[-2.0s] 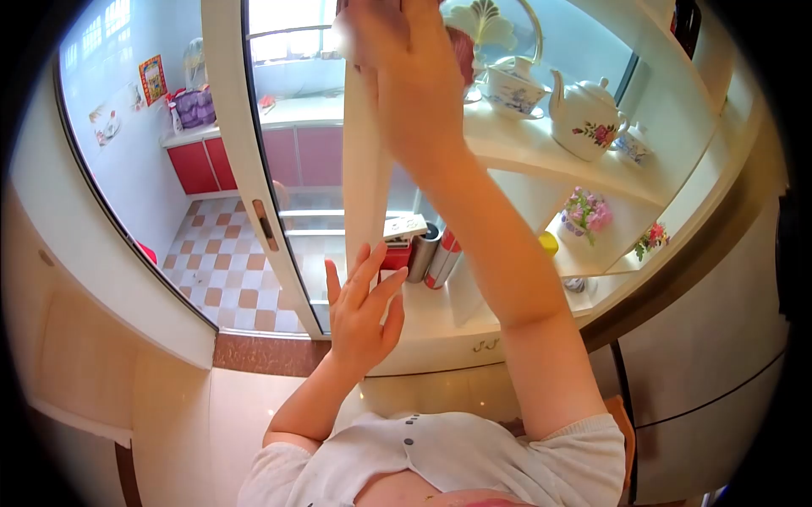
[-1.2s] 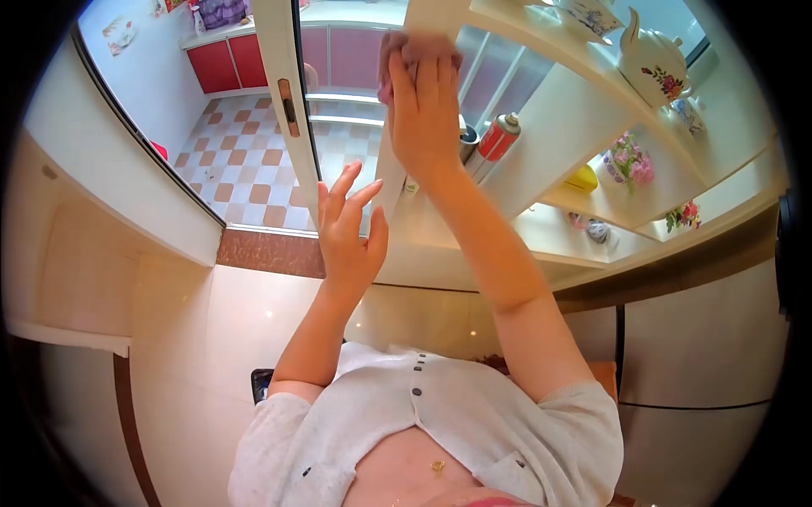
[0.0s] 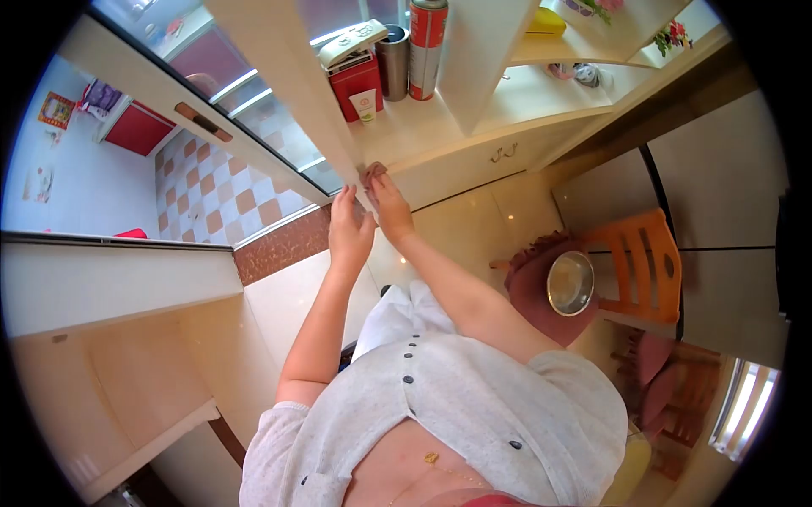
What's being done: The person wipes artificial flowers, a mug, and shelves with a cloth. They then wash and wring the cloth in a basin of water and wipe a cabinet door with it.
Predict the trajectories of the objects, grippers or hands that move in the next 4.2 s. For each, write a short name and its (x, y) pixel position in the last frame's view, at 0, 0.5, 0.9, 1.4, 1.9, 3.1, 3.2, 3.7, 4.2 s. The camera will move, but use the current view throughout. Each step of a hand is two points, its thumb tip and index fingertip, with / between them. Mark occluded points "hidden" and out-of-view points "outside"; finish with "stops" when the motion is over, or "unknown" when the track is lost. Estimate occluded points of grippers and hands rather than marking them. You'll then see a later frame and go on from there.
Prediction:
pink cloth: (374, 175) (434, 150) (376, 177) (361, 182) (353, 181) (547, 288) (538, 280) (529, 281) (537, 278)
left hand: (368, 213)/(353, 185) (403, 212)/(394, 189) (376, 213)/(372, 192) (370, 212)/(365, 196) (383, 210)/(381, 199) (572, 282)/(571, 278) (570, 279)/(568, 275) stops
right hand: (369, 190)/(366, 177) (439, 141)/(431, 144) (369, 182)/(378, 168) (361, 184)/(364, 173) (379, 180)/(371, 182) (577, 287)/(581, 279) (571, 285)/(577, 278) (565, 281)/(567, 279) (574, 277)/(573, 278)

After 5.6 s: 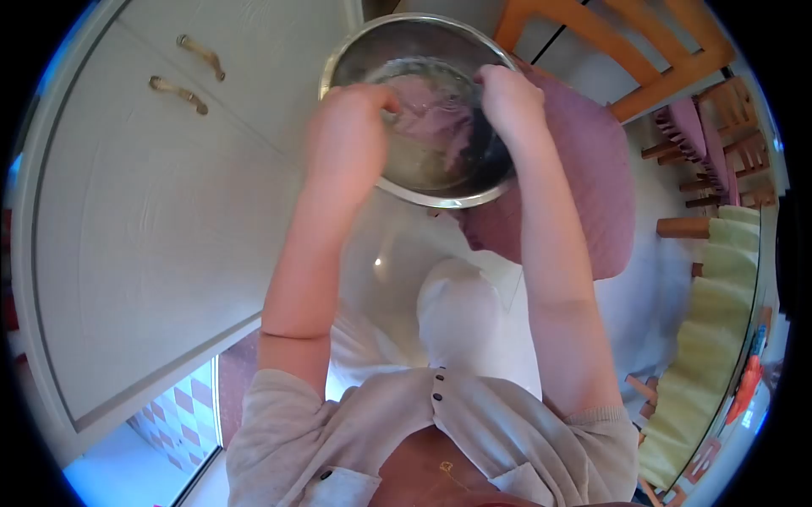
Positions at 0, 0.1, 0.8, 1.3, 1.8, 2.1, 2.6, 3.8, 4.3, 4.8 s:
pink cloth: (429, 117) (429, 117) (429, 117) (429, 117) (327, 212) (317, 205) (310, 188) (318, 195) (296, 190) (310, 218)
metal basin: (425, 112) (378, 127) (370, 217) (377, 223) stops
left hand: (362, 121)/(388, 106) (313, 145)/(338, 124) (345, 246)/(353, 236) (355, 251)/(362, 242) (356, 225)/(368, 225) (354, 225)/(363, 216) (345, 214)/(365, 210) (342, 195)/(338, 198) (324, 190)/(317, 196) (319, 183)/(320, 178)
right hand: (492, 87)/(482, 86) (442, 97)/(434, 96) (380, 186)/(375, 184) (386, 204)/(383, 202) (365, 233)/(366, 232) (352, 230)/(357, 226) (356, 209)/(350, 206) (359, 183)/(355, 192) (346, 182)/(342, 183) (355, 176)/(331, 186)

